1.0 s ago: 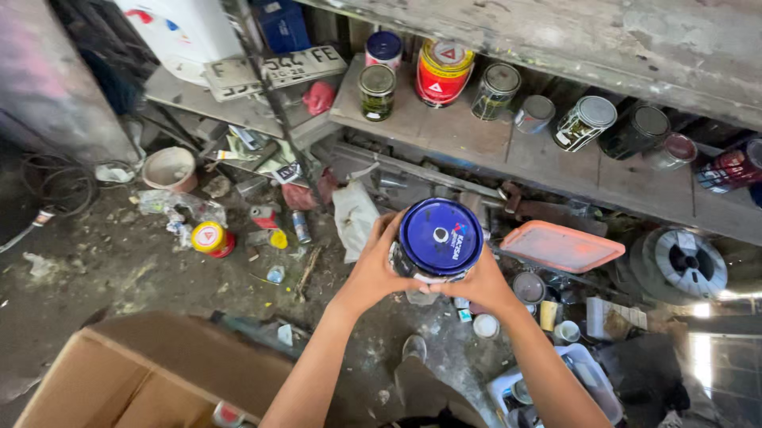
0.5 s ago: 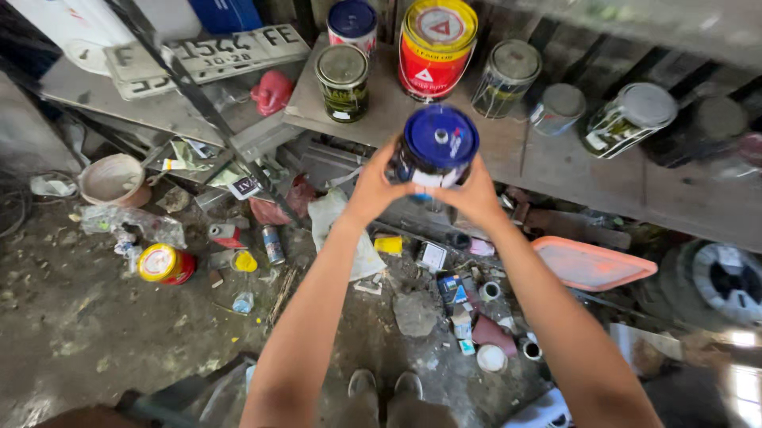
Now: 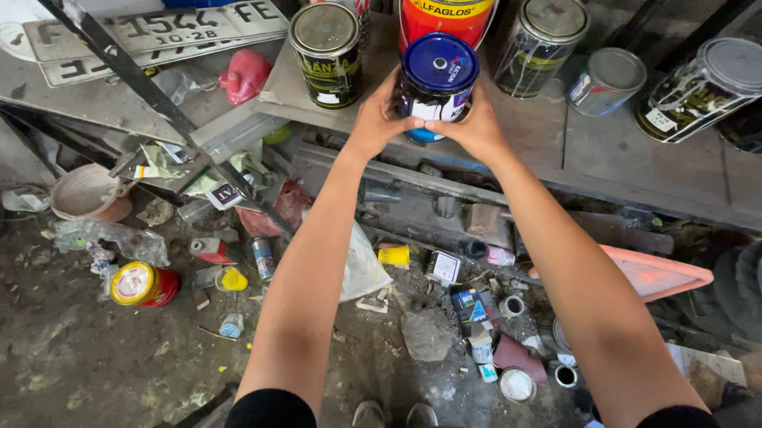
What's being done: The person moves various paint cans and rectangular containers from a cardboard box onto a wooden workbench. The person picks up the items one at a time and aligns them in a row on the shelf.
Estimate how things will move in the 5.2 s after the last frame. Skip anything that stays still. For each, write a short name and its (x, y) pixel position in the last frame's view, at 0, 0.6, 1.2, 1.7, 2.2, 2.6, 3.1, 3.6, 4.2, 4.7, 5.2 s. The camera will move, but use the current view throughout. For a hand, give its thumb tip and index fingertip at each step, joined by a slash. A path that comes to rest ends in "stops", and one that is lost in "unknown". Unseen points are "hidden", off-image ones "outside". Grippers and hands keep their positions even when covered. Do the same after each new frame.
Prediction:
paint can with dark blue lid: (436, 87) (434, 77) (443, 118) (443, 118) (443, 118) (443, 118) (443, 118) (443, 118) (443, 118) (443, 118) hidden
left hand: (419, 125)/(403, 65) (417, 114)/(399, 54) (371, 345)/(354, 326) outside outside outside outside outside unknown
right hand: (428, 124)/(456, 75) (422, 116)/(455, 68) (380, 322)/(390, 290) outside outside outside outside unknown

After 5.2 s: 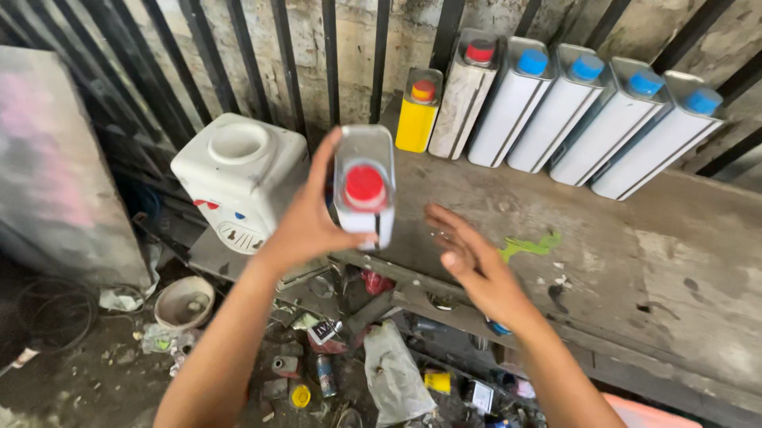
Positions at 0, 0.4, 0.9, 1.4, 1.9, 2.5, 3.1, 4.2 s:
small white rectangular tin with red cap: (364, 188) (375, 90) (395, 84) (397, 87) (396, 94) (399, 89) (394, 78) (406, 73)
left hand: (374, 242)/(337, 128) (379, 124)/(356, 43) (392, 112)/(388, 47) (392, 117)/(392, 51) (393, 122)/(392, 56) (395, 121)/(392, 52) (405, 117)/(396, 73) (402, 109)/(373, 28)
right hand: (441, 254)/(434, 208) (402, 218)/(401, 187) (391, 224)/(392, 192) (405, 174)/(411, 139) (422, 116)/(421, 79) (422, 91)/(424, 82) (718, 131)/(737, 133) (655, 138)/(677, 102)

